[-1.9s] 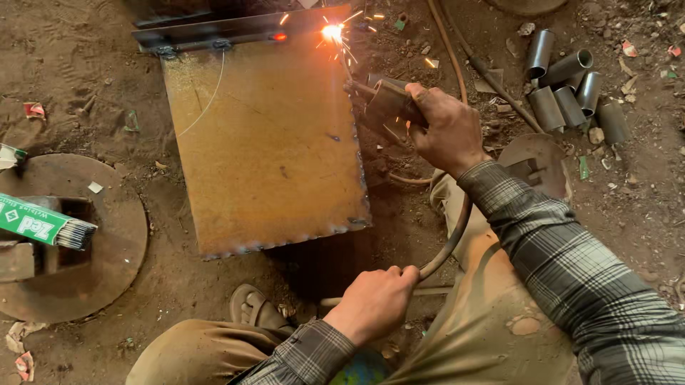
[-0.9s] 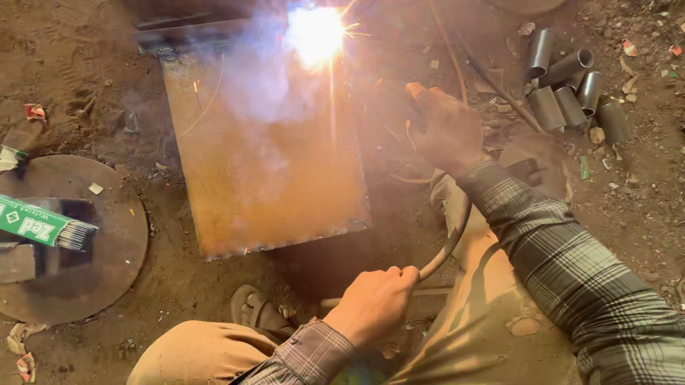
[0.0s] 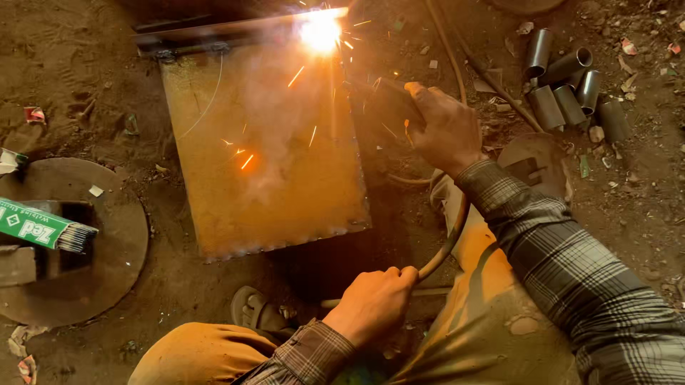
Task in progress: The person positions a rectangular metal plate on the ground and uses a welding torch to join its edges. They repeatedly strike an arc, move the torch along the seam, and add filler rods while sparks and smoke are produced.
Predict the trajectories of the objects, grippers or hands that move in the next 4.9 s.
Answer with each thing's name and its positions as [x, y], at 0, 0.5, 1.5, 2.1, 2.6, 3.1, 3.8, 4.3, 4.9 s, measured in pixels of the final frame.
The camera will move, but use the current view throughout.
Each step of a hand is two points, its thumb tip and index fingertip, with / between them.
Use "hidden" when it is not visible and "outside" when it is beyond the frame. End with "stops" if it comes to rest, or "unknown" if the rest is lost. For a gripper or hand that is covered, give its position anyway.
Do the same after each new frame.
welding electrode holder with rod: [393, 103] [392, 103] [392, 102] [393, 101] [394, 98] [391, 97] [451, 51] [436, 78] [412, 74]
thick grey welding cable: [445, 251] [444, 251] [444, 250] [444, 250] [445, 249] [444, 249] [453, 243] [457, 264] [447, 256]
left hand: [401, 297]/[404, 284] [401, 292]/[401, 284] [400, 293]/[402, 283] [401, 294]/[401, 286] [401, 291]/[402, 284] [401, 293]/[402, 284] [399, 293]/[402, 282] [389, 307]/[398, 296] [397, 302]/[396, 296]
right hand: [410, 122]/[410, 86] [406, 121]/[406, 85] [406, 122]/[407, 84] [412, 119]/[410, 86] [409, 118]/[410, 82] [409, 115]/[409, 94] [444, 92]/[465, 55] [435, 122]/[453, 85] [414, 107]/[431, 60]

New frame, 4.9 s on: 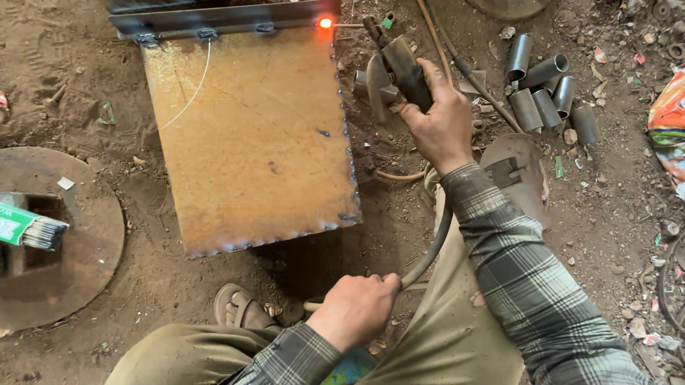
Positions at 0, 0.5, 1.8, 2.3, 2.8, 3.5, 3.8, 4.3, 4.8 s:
right hand: [404, 104]/[421, 57] [402, 101]/[418, 57] [408, 103]/[421, 60] [403, 106]/[419, 63] [397, 109]/[414, 74] [403, 106]/[418, 61] [405, 106]/[415, 67] [407, 106]/[423, 60] [397, 106]/[416, 66]

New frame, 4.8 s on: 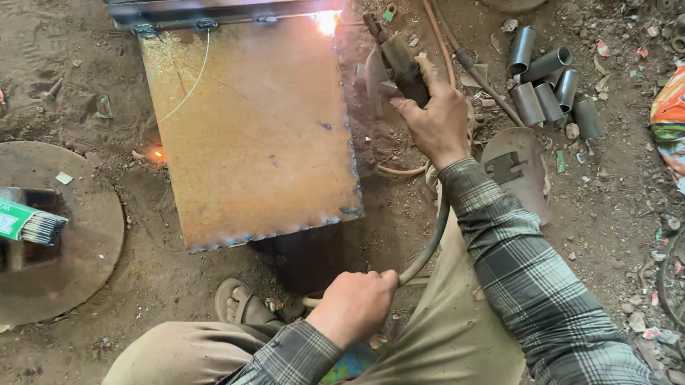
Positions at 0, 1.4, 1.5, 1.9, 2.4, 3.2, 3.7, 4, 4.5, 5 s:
welding electrode holder with rod: [400, 66] [396, 68] [394, 68] [393, 70] [388, 77] [383, 74] [379, 76] [387, 66] [394, 71] [385, 77]
thick grey welding cable: [431, 247] [430, 245] [430, 246] [424, 247] [417, 248] [411, 250] [410, 251] [408, 245] stops
left hand: [382, 295]/[382, 289] [376, 302]/[378, 290] [374, 308]/[378, 290] [372, 294]/[373, 286] [363, 297]/[368, 286] [357, 298]/[362, 286] [361, 299]/[362, 289] [355, 289]/[361, 278] [365, 282]/[364, 276] [365, 284]/[360, 280]
right hand: [399, 99]/[419, 59] [400, 102]/[408, 67] [402, 105]/[407, 68] [399, 106]/[412, 64] [390, 109]/[404, 67] [389, 108]/[402, 67] [385, 113]/[394, 75] [394, 102]/[408, 60] [398, 104]/[412, 74] [387, 106]/[401, 73]

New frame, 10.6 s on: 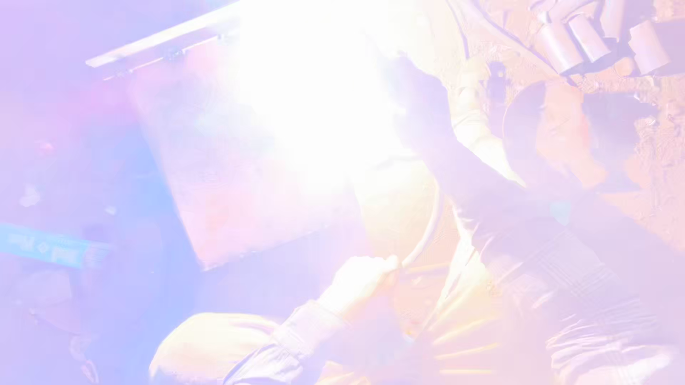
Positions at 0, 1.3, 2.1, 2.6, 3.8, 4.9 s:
welding electrode holder with rod: [375, 62] [373, 64] [376, 63] [371, 65] [387, 51] [374, 53]
left hand: [390, 274]/[385, 276] [387, 278]/[384, 271] [389, 286]/[384, 280] [387, 279]/[384, 274] [390, 274]/[385, 273] [380, 285]/[375, 282]
right hand: [379, 94]/[383, 58] [387, 98]/[396, 60] [385, 93]/[389, 47] [383, 99]/[387, 65] [398, 92]/[403, 70] [380, 90]/[386, 65]

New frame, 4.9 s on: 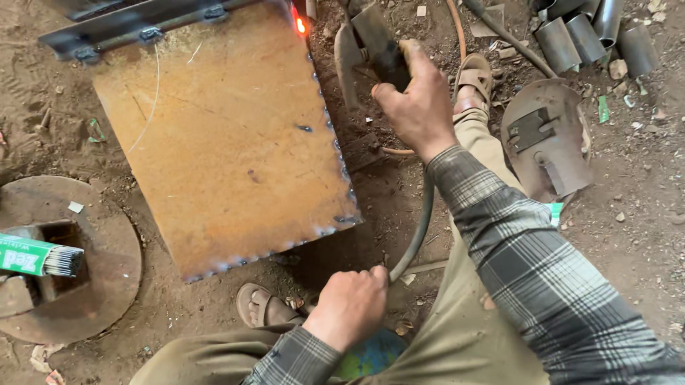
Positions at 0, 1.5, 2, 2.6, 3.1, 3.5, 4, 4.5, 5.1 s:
welding electrode holder with rod: [378, 44] [365, 52] [411, 52] [481, 153] [518, 189] [436, 100] [409, 78] [387, 79] [384, 80]
thick grey welding cable: [420, 235] [412, 240] [444, 235] hidden hidden [472, 259] [435, 252] [428, 257] [425, 255]
left hand: [375, 289]/[370, 286] [367, 306]/[364, 301] [381, 306]/[376, 301] [387, 351]/[385, 340] unknown
right hand: [383, 86]/[390, 58] [366, 90]/[372, 56] [410, 98]/[424, 70] [483, 203]/[495, 150] [507, 242]/[524, 191] [448, 148]/[455, 99] [403, 119]/[417, 92] [384, 117]/[396, 83] [381, 119]/[395, 85]

